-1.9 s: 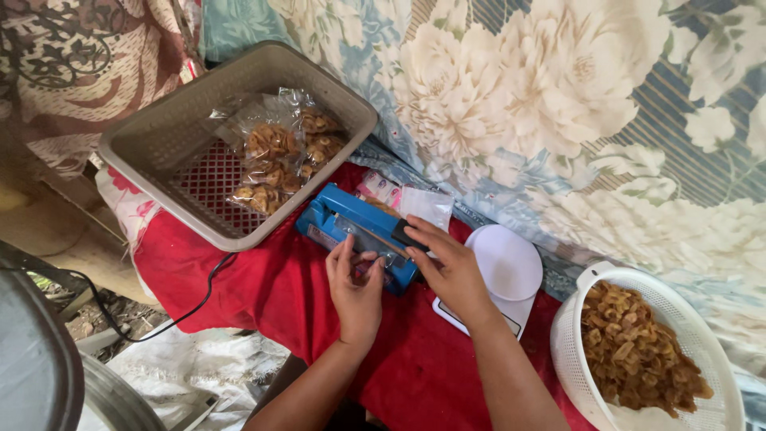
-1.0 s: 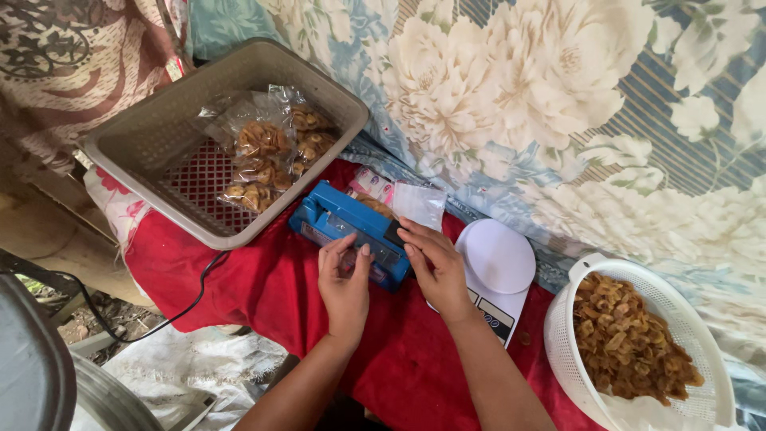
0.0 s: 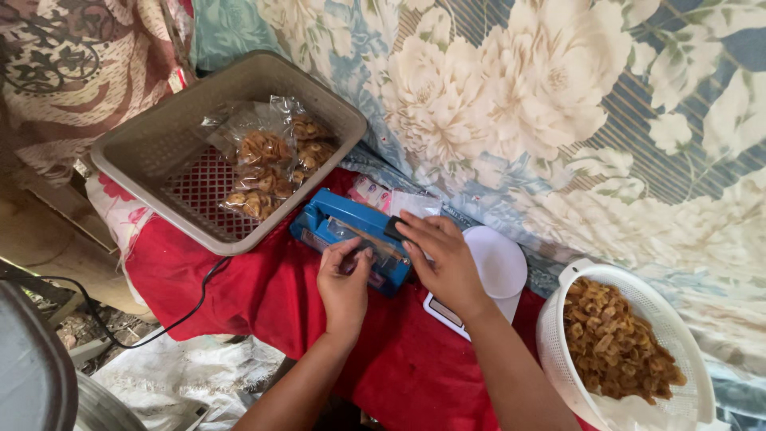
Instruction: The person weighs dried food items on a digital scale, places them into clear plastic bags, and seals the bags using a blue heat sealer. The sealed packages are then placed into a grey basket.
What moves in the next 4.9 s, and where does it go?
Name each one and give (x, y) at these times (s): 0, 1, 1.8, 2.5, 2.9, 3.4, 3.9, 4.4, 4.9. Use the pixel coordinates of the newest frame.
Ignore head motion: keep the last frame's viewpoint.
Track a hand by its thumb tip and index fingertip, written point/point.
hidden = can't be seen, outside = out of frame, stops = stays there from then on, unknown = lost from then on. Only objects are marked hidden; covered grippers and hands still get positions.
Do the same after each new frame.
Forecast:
clear bag filled with dried chips: (365, 243) (362, 241) (367, 223) (369, 220) (371, 220) (366, 242) (465, 277) (491, 291) (490, 295)
left hand: (369, 251)/(361, 241) (371, 249)/(361, 240) (353, 244)/(356, 248) (365, 245)/(369, 252) (367, 244)/(372, 250) (369, 241)/(374, 249) (471, 262)/(470, 271) (486, 287)/(490, 274) (481, 288)/(487, 280)
right hand: (405, 246)/(397, 224) (399, 247)/(388, 223) (394, 253)/(389, 234) (395, 251)/(392, 234) (399, 251)/(395, 234) (400, 242)/(394, 223) (454, 299)/(467, 252) (489, 293)/(483, 280) (488, 296)/(482, 286)

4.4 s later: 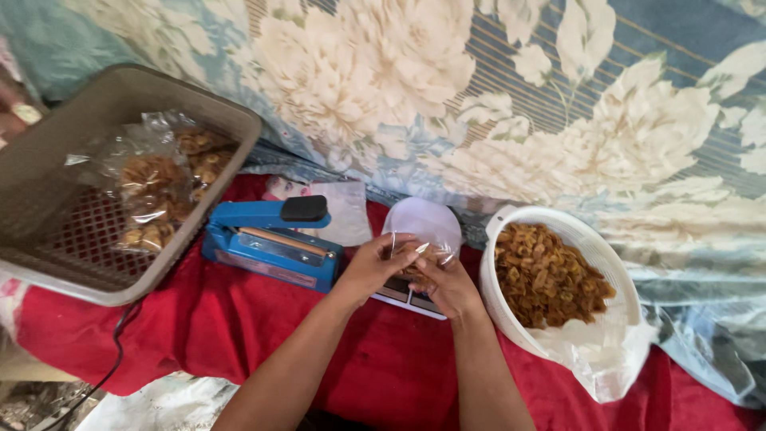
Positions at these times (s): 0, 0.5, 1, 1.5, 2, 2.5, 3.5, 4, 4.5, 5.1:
clear bag filled with dried chips: (418, 256) (418, 260) (416, 264) (179, 145) (195, 173) stops
clear plastic bag: (341, 211) (341, 211) (341, 211) (341, 211) (341, 211) (341, 211) (344, 200) (429, 216) (456, 234) (497, 252)
left hand: (411, 254)/(414, 240) (408, 256)/(413, 246) (407, 246)/(415, 244) (136, 124)/(123, 139) (397, 196)/(403, 174) (413, 203)/(426, 184) (410, 211)/(416, 198) (408, 194)/(405, 182) (459, 234)/(461, 231) (490, 244)/(498, 239)
right hand: (419, 258)/(412, 247) (419, 261)/(412, 253) (419, 274)/(409, 254) (445, 257)/(437, 241) (416, 268)/(405, 257) (357, 243)/(365, 222) (354, 244)/(358, 226) (467, 223)/(460, 214) (498, 249)/(512, 235) (533, 249)/(541, 238)

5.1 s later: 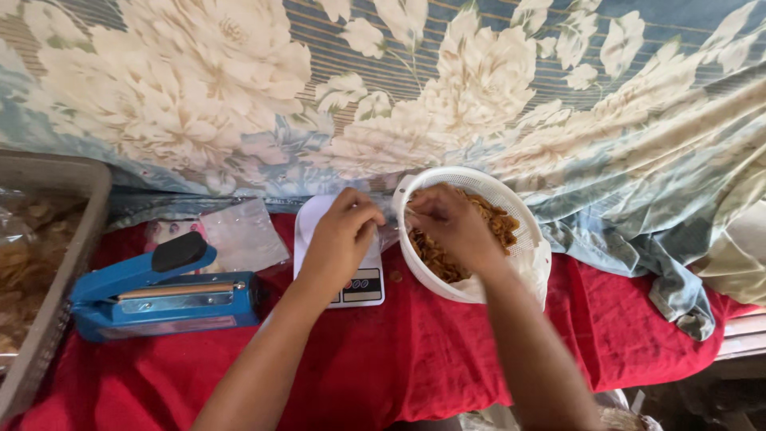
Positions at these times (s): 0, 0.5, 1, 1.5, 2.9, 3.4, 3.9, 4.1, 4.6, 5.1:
clear plastic bag: (388, 230) (376, 224) (371, 233) (373, 231) (370, 228) (376, 232) (375, 230) (375, 234) (371, 227) (374, 227)
left hand: (372, 225)/(376, 218) (378, 224)/(386, 210) (392, 243)/(393, 225) (380, 244)/(387, 217) (374, 243)/(376, 214) (377, 250)/(381, 221) (378, 248)/(382, 221) (376, 248)/(384, 222) (374, 242)/(378, 212) (377, 243)/(382, 214)
right hand: (415, 217)/(419, 204) (458, 233)/(461, 232) (398, 239)/(389, 232) (456, 239)/(463, 237) (473, 252)/(477, 252) (454, 209)/(449, 191) (444, 223)/(445, 215) (435, 218)/(438, 211) (457, 250)/(474, 252) (437, 274)/(472, 233)

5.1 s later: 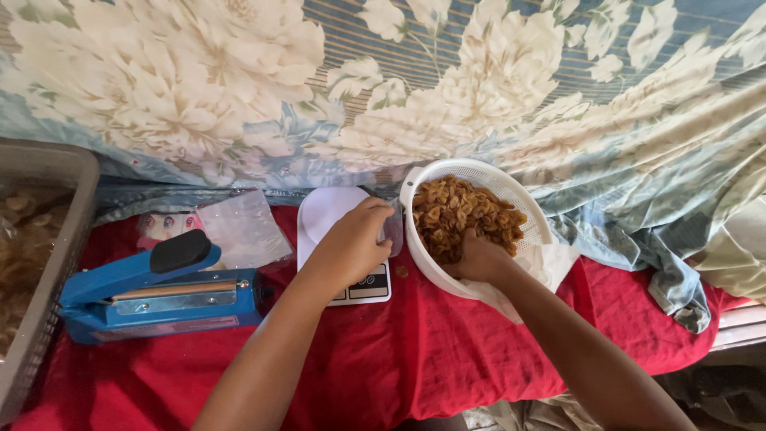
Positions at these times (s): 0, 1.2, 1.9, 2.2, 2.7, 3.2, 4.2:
clear plastic bag: (391, 229) (394, 228) (397, 236) stops
white paper liner: (539, 271) (512, 276) (505, 285) stops
left hand: (387, 243)/(391, 211) (387, 242)/(390, 213) (393, 249)/(396, 219) (394, 252)/(399, 220) (401, 250)/(405, 227) (398, 248)/(407, 214) (397, 251)/(406, 216)
right hand: (441, 271)/(476, 229) (472, 197)/(481, 180) (485, 235)/(480, 229) (471, 217)/(466, 208) (437, 225)/(417, 215) (480, 204)/(476, 191) (474, 198)/(467, 185)

